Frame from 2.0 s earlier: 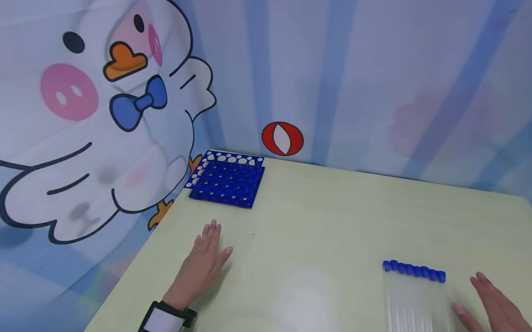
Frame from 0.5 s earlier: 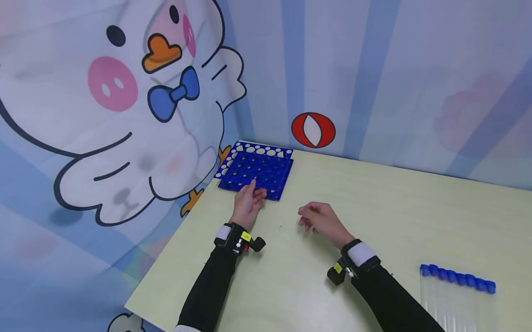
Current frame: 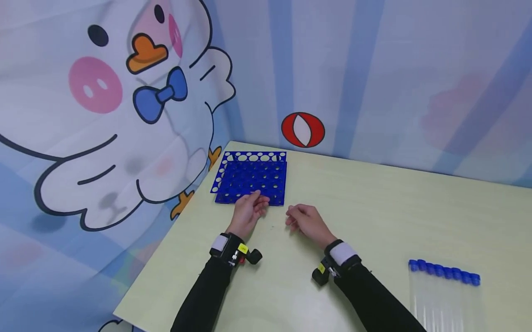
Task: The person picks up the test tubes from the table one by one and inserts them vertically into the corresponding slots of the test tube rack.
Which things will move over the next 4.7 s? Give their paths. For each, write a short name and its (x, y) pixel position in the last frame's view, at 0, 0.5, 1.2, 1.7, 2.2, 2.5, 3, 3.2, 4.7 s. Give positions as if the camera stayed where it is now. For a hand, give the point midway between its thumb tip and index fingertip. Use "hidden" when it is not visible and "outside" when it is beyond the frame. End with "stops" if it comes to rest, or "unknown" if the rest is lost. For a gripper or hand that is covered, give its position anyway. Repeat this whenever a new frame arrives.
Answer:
blue test tube rack: (251, 177) (268, 192) (300, 212) (335, 248) (352, 280) (355, 287) (359, 293) stops
left hand: (261, 190) (279, 208) (290, 228) (287, 258) (297, 293) (299, 302) (300, 305) (299, 303) (309, 255)
right hand: (286, 207) (296, 210) (330, 237) (365, 283) (387, 324) outside outside outside (484, 313)

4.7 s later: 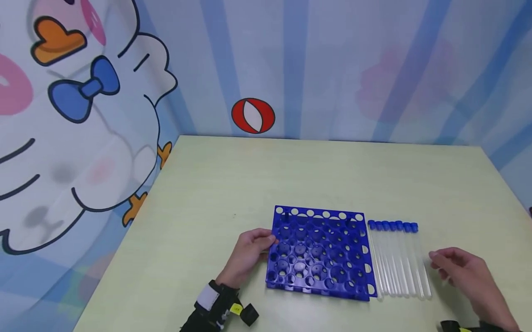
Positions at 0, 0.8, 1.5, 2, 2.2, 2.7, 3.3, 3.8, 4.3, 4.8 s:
clear test tube with blue cap: (421, 260) (424, 259) (424, 259) (428, 252) (427, 247) (424, 233) (419, 226) (418, 223) (402, 209) (364, 196)
right hand: (417, 245) (411, 252) (412, 255) (416, 245) (416, 241) (412, 230) (404, 226) (403, 223) (387, 213) (356, 200)

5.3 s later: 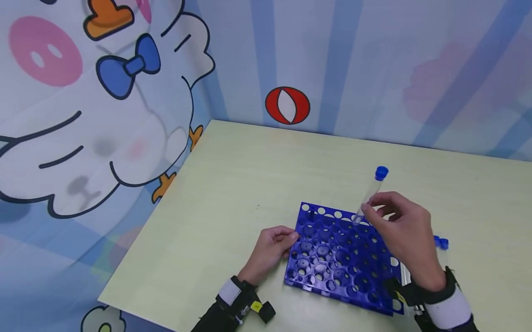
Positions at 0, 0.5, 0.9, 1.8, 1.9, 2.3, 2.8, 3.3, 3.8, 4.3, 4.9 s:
clear test tube with blue cap: (369, 196) (348, 194) (329, 190) (310, 189) (311, 189) (308, 190) (308, 195) (307, 199) stops
right hand: (357, 201) (338, 198) (322, 193) (306, 191) (305, 190) (303, 191) (303, 194) (303, 198) (303, 200) (301, 200) (307, 202)

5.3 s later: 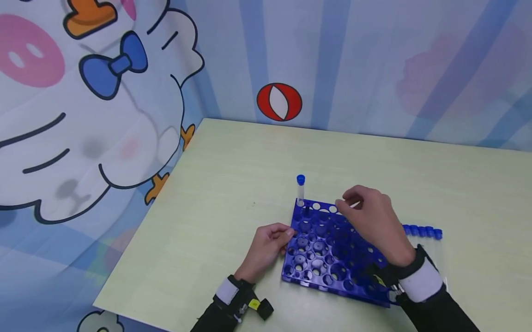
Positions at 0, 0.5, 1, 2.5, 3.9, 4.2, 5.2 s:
clear test tube with blue cap: (443, 267) (443, 267) (443, 267) (446, 268) (445, 250) (441, 244) (429, 227)
right hand: (331, 199) (377, 212) (414, 237) (434, 263) (432, 247) (429, 242) (415, 222)

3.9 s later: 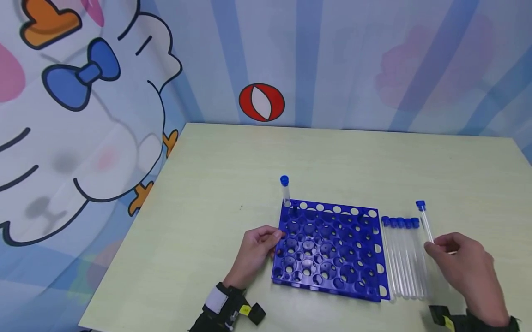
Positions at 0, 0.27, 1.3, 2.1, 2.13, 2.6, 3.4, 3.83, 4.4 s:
clear test tube with blue cap: (431, 241) (426, 235) (413, 219) (397, 210) (396, 209) (386, 204) (367, 195) (356, 193) (341, 189)
right hand: (419, 238) (416, 233) (400, 214) (386, 206) (385, 205) (376, 201) (357, 197) (345, 197) (332, 194)

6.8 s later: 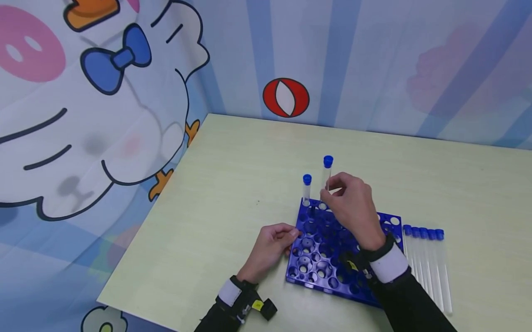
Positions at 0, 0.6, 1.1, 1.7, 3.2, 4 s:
clear test tube with blue cap: (325, 184) (327, 193) (325, 196) stops
right hand: (319, 187) (321, 195) (319, 198) (318, 198) (403, 234) (436, 259)

